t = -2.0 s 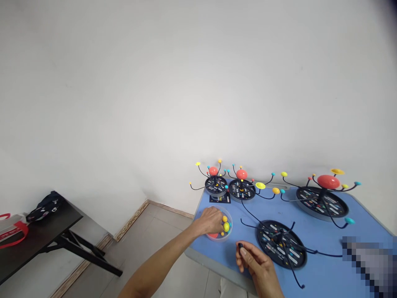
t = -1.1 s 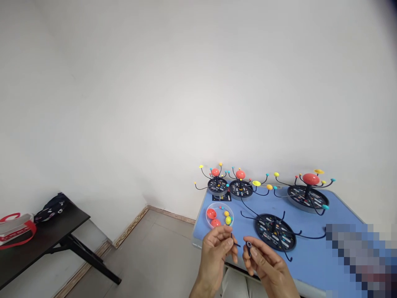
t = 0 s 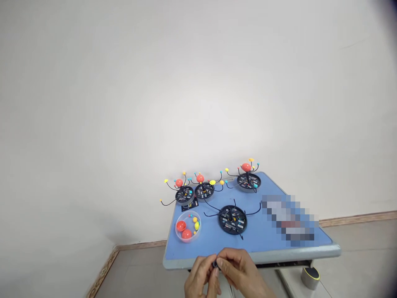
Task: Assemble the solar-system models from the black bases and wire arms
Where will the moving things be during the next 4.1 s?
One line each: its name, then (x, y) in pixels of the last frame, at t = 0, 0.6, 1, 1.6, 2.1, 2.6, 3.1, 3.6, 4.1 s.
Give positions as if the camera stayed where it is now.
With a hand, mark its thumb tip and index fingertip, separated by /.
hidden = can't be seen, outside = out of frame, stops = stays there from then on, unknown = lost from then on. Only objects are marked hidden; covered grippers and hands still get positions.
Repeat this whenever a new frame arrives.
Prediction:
small black ring connector: (215, 264) (207, 253) (202, 252) (213, 253) (215, 255) (225, 264) (223, 257) (215, 253) (217, 254)
short black wire arm: hidden (217, 270) (216, 256) (223, 251) (229, 250) (230, 250) (227, 246) (226, 249) (225, 251)
right hand: (215, 255)/(217, 274) (214, 264)/(215, 274) (219, 256)/(222, 264) (226, 252)/(234, 262) (229, 243)/(234, 251) (228, 248)/(230, 252) (225, 245)/(226, 254) (227, 243)/(228, 255) (227, 247)/(226, 255)

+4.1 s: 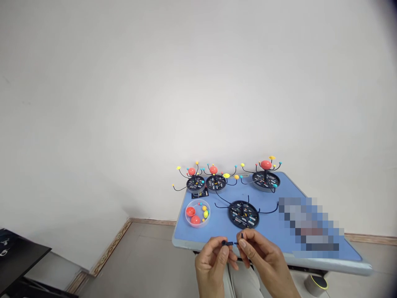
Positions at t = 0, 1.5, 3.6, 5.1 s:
small black ring connector: (228, 243) (230, 247) (233, 244) (238, 195)
short black wire arm: (238, 243) (238, 254) (235, 232) (235, 191)
left hand: (226, 245)/(226, 240) (228, 251)/(229, 243) (232, 248)/(233, 241) (239, 188)/(235, 192)
right hand: (240, 239)/(238, 247) (238, 241)/(240, 251) (232, 231)/(234, 240) (240, 196)/(240, 197)

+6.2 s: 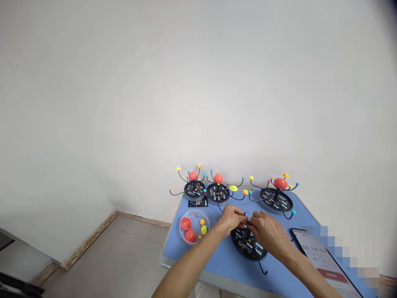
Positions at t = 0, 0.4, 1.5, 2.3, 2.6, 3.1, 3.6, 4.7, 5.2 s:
yellow ringed planet: (203, 229) (203, 229) (203, 229) (203, 229) (202, 231) (205, 215) (223, 257) outside outside
red sun half-shell: (185, 223) (185, 223) (185, 225) (193, 221) stops
left hand: (253, 218)/(246, 219) (256, 221)/(247, 221) (177, 228)/(186, 227) unknown
right hand: (251, 223)/(252, 230) (252, 225)/(250, 230) (228, 233)/(231, 239) (206, 222)/(204, 224) (203, 233)/(200, 228) (202, 217)/(204, 223) (220, 261)/(214, 255) outside outside/(273, 294)

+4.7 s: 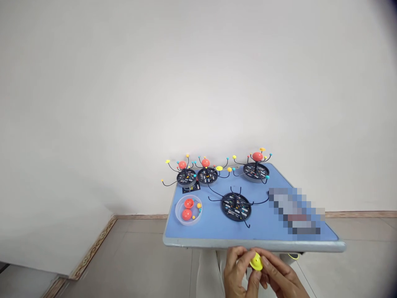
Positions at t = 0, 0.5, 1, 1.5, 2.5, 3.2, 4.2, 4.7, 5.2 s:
yellow ringed planet: (256, 262) (257, 252) (265, 233) (256, 225) (251, 223) (250, 220) (249, 222) stops
left hand: (257, 272)/(257, 254) (258, 260)/(253, 240) (250, 235)/(249, 222) (248, 227)/(255, 227) (249, 227)/(257, 231) stops
right hand: (262, 255)/(253, 251) (263, 247)/(254, 239) (266, 230)/(258, 225) (258, 223)/(252, 221) (247, 222)/(246, 224) (246, 220)/(242, 221) (244, 221)/(245, 225) (243, 225)/(240, 224) unknown

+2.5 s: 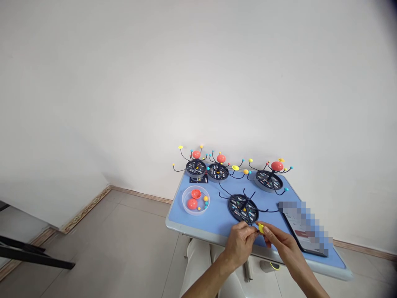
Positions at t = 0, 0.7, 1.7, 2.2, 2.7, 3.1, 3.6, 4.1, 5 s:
yellow ringed planet: (261, 228) (261, 225) (260, 227) (259, 228) (257, 227) (254, 227) (255, 228) (253, 227) (246, 222)
left hand: (259, 232)/(264, 237) (256, 231)/(262, 237) (256, 231)/(264, 237) (257, 232)/(264, 236) (254, 231)/(262, 238) (250, 228)/(258, 239) (251, 229)/(259, 241) (251, 234)/(255, 237) unknown

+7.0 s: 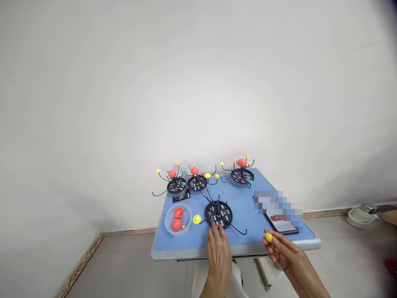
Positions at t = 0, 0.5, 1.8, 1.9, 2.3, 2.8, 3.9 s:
orange-yellow planet ball: (269, 237) (265, 232) (252, 226) (251, 226) (246, 226) stops
left hand: (217, 237)/(220, 224) (246, 236)/(244, 224) (247, 233)/(253, 231) (247, 232)/(253, 234) (246, 231)/(254, 239) (247, 232)/(252, 241) (245, 232)/(250, 242)
right hand: (271, 235)/(265, 230) (266, 232)/(262, 232) (252, 227)/(249, 219) (250, 227)/(248, 220) (245, 227)/(245, 222) (245, 229)/(243, 223) (244, 227)/(241, 228)

